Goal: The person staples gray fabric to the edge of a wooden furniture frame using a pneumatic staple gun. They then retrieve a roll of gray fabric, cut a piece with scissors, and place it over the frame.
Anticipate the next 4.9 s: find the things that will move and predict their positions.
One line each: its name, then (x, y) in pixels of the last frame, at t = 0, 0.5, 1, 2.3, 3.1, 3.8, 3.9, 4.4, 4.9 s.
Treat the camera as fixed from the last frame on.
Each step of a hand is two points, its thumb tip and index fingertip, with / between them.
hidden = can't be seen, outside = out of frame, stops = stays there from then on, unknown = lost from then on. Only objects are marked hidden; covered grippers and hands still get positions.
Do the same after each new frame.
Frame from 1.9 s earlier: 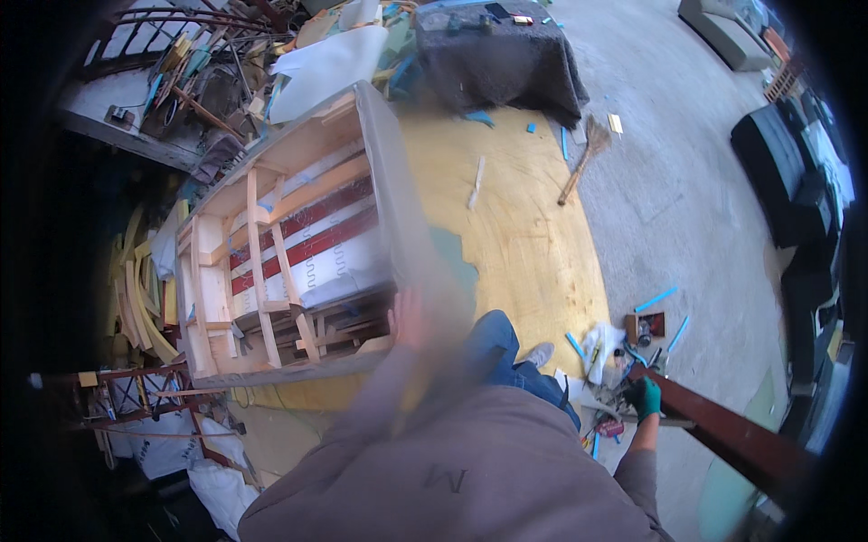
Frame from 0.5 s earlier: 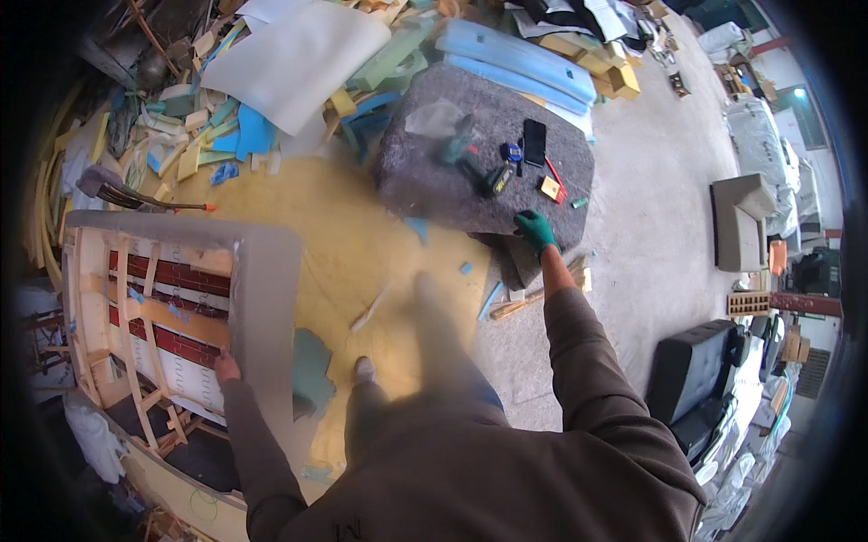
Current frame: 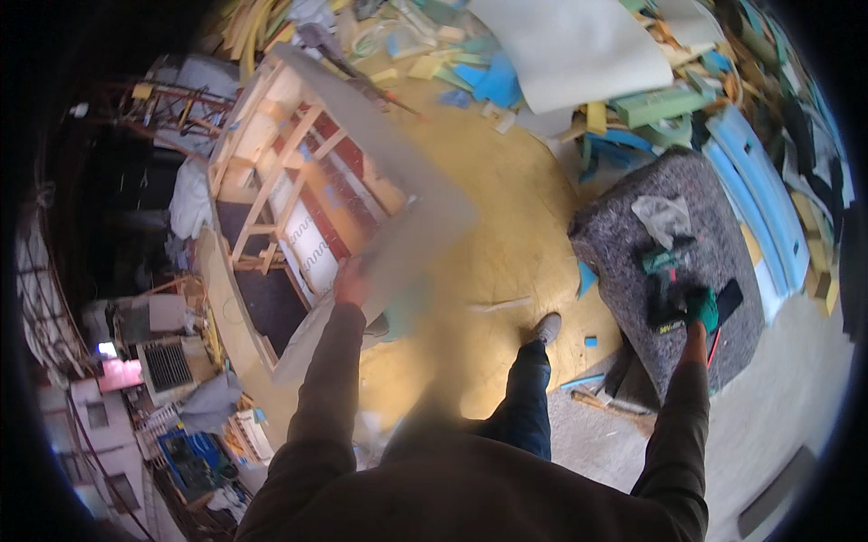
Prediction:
blue and black tape measure: (697, 297) (491, 366) (315, 348) (386, 397) (406, 337) (400, 326) (395, 327) (410, 319) (306, 337)
left hand: (360, 271)/(356, 256) (460, 352)/(469, 337) (328, 348)/(329, 342) (281, 203)/(292, 205) (344, 372)/(349, 372) (349, 425)/(356, 426) (350, 429)/(357, 430) (363, 453)/(364, 449) (363, 445)/(366, 444)
right hand: (692, 291)/(702, 292) (510, 332)/(488, 333) (343, 345)/(344, 324) (432, 373)/(431, 373) (412, 326)/(414, 325) (399, 310)/(403, 312) (395, 311)/(398, 312) (409, 304)/(413, 304) (306, 318)/(309, 320)

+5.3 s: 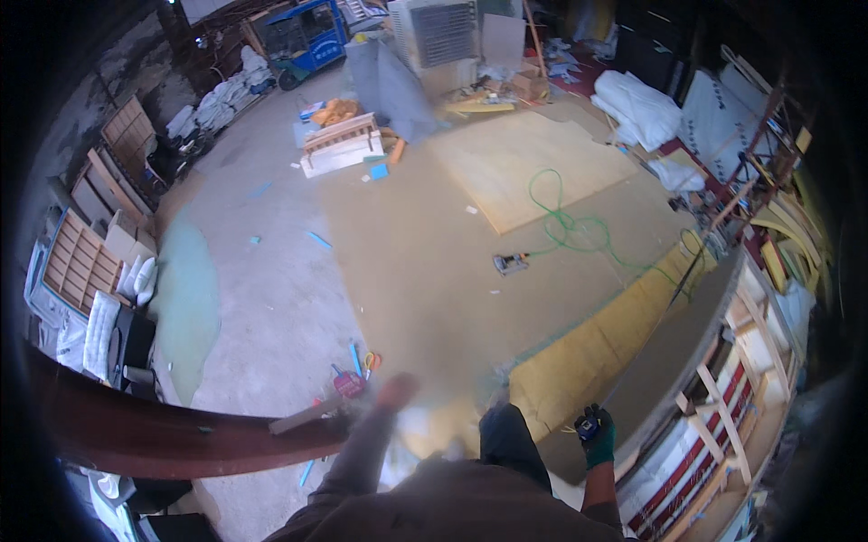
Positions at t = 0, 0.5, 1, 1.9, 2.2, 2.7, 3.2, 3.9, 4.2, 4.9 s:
blue and black tape measure: (587, 427) (559, 311) (504, 181) (451, 93) (422, 91) (407, 83) (394, 66) (379, 49) hidden hidden
roll of gray fabric: (387, 89) (387, 89) (387, 89) (387, 89) (387, 89) (387, 86) (387, 94) (376, 80) (353, 73) (357, 68)
left hand: (414, 388)/(414, 383) (365, 399)/(365, 402) (379, 286)/(381, 291) (392, 183)/(394, 189) (362, 145)/(363, 149) (365, 138)/(369, 142) (386, 102)/(388, 108) (416, 101)/(420, 105) (434, 99)/(440, 103) (356, 78)/(355, 84)
right hand: (601, 411)/(596, 407) (556, 292)/(552, 297) (501, 170)/(497, 173) (444, 89)/(444, 94) (413, 84)/(415, 92) (396, 76)/(406, 82) (397, 78)/(401, 78) (373, 46)/(373, 47) (333, 49)/(330, 50) (372, 62)/(372, 63)

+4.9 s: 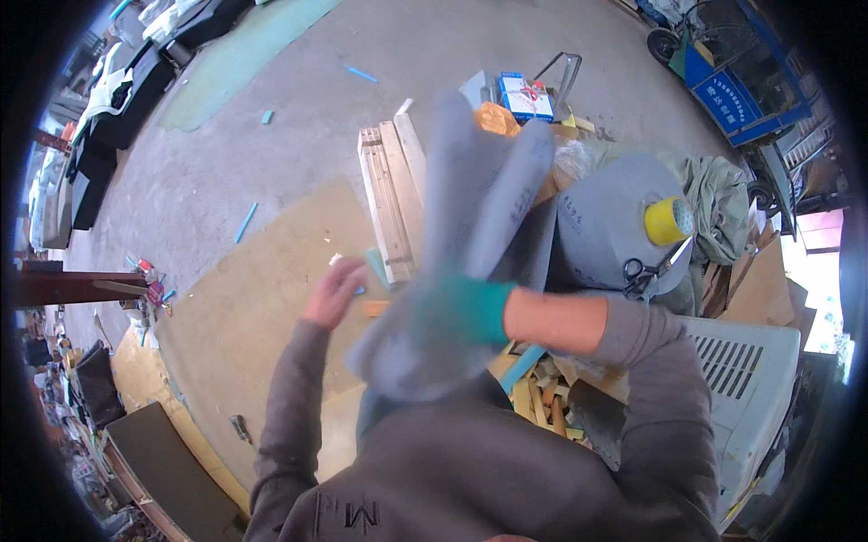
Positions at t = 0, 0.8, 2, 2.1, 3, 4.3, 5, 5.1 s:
blue and black tape measure: hidden hidden (625, 347) (637, 329) hidden hidden (437, 494) (422, 514)
roll of gray fabric: (488, 244) (417, 319) (561, 289) (573, 281) (584, 167) (422, 398) (375, 432) (357, 447)
left hand: (358, 278)/(362, 269) (289, 325)/(296, 310) (428, 342)/(427, 334) (411, 337)/(409, 327) (351, 416)/(354, 416) (296, 490)/(293, 480) (258, 531)/(251, 521) (252, 527)/(246, 519)
right hand: (435, 331)/(430, 330) (541, 405)/(538, 400) (644, 333)/(639, 328) (650, 317)/(648, 317) (649, 34)/(635, 15) (557, 456)/(565, 445) (423, 469)/(423, 466) (402, 499)/(404, 488)

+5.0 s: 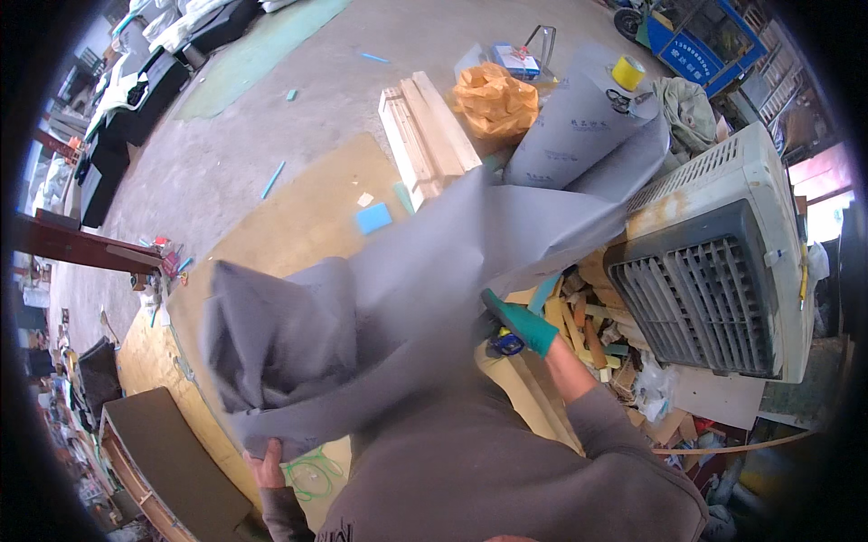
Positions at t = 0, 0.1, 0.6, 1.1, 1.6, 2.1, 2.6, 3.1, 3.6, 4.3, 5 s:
blue and black tape measure: (506, 344) (498, 351) (519, 396) (542, 448) (565, 502) (564, 509) (415, 492) (397, 461) (520, 432) (638, 377) hidden
roll of gray fabric: (427, 285) (405, 302) (372, 350) (368, 408) (415, 453) (388, 464) (292, 437) (283, 381) (303, 328) (406, 293) (228, 346)
left hand: (273, 440)/(264, 430) (264, 443)/(258, 434) (307, 462)/(309, 458) (277, 416)/(281, 398) (275, 457)/(267, 454) (223, 471)/(215, 467) (144, 478)/(152, 490) (179, 463)/(180, 465) (153, 436)/(151, 437) (118, 340)/(121, 349) (121, 337)/(122, 334)
right hand: (488, 301)/(484, 314) (474, 320)/(470, 324) (398, 436)/(392, 424) (412, 479)/(404, 463) (560, 493)/(551, 468) (557, 500)/(550, 487) (410, 480)/(404, 462) (389, 441)/(390, 422) (596, 314)/(594, 307) (653, 337)/(663, 324) (236, 375)/(232, 373)

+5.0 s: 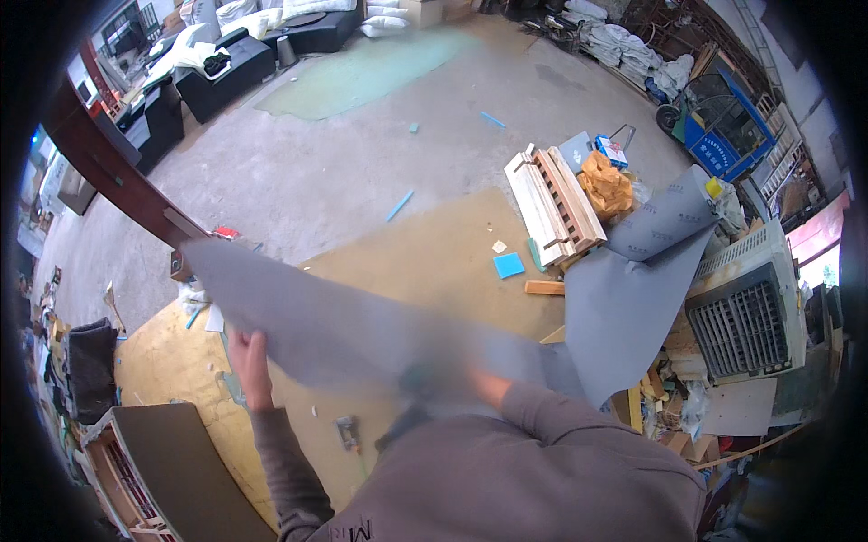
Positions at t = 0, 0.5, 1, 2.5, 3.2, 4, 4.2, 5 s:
blue and black tape measure: hidden hidden hidden hidden (389, 356) (425, 412) (426, 414) (421, 394)
roll of gray fabric: (481, 359) (396, 345) (389, 363) (389, 397) (385, 399) (358, 443) (359, 447) (379, 425)
left hand: (256, 334)/(255, 329) (238, 341)/(237, 351) (261, 343)/(221, 335) (348, 408)/(345, 410) (288, 441)/(292, 442) (262, 493)/(249, 516) (266, 493)/(274, 496) (205, 486)/(211, 491)
right hand: (429, 400)/(417, 399) (452, 389)/(438, 386) (450, 388)/(446, 385) (371, 379)/(341, 364) (399, 359)/(391, 354) (423, 417)/(424, 414) (427, 419)/(425, 416) (412, 403)/(419, 399)

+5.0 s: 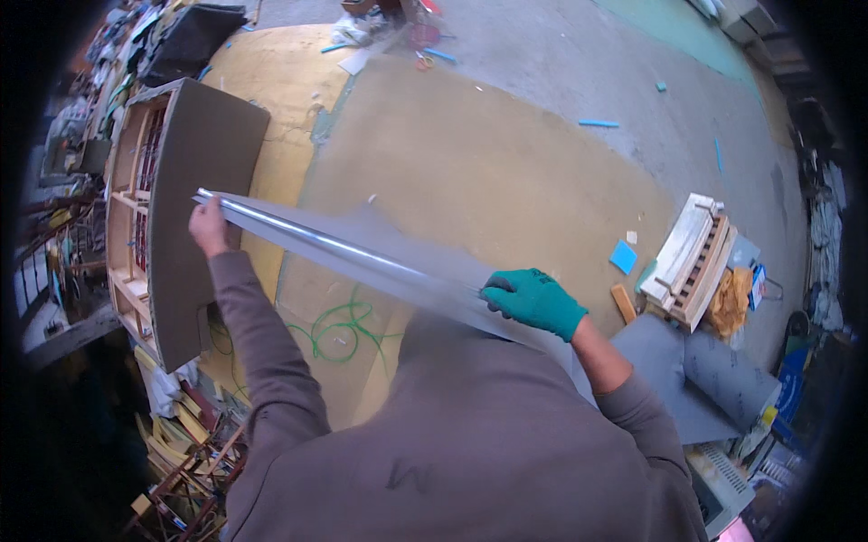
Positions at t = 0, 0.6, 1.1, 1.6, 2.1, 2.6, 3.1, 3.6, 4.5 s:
blue and black tape measure: (496, 290) (564, 358) (560, 363) (553, 348) (558, 328) (584, 335) (611, 348) (613, 372) (618, 328)
roll of gray fabric: (434, 278) (472, 291) (487, 288) (527, 303) (534, 297) (580, 307) (598, 295) (615, 312) (619, 275)
left hand: (214, 196)/(216, 204) (159, 137)/(161, 141) (166, 109)/(163, 113) (495, 317)/(499, 313) (478, 268)/(488, 267) (348, 165)/(363, 153) (340, 154)/(351, 143) (304, 95)/(299, 87) (348, 32)/(346, 25)
right hand: (489, 295)/(492, 294) (559, 357)/(557, 356) (555, 362)/(552, 363) (547, 351)/(543, 350) (548, 332)/(544, 327) (577, 336)/(568, 337) (605, 352)/(596, 352) (624, 374)/(614, 373) (622, 326)/(615, 325)

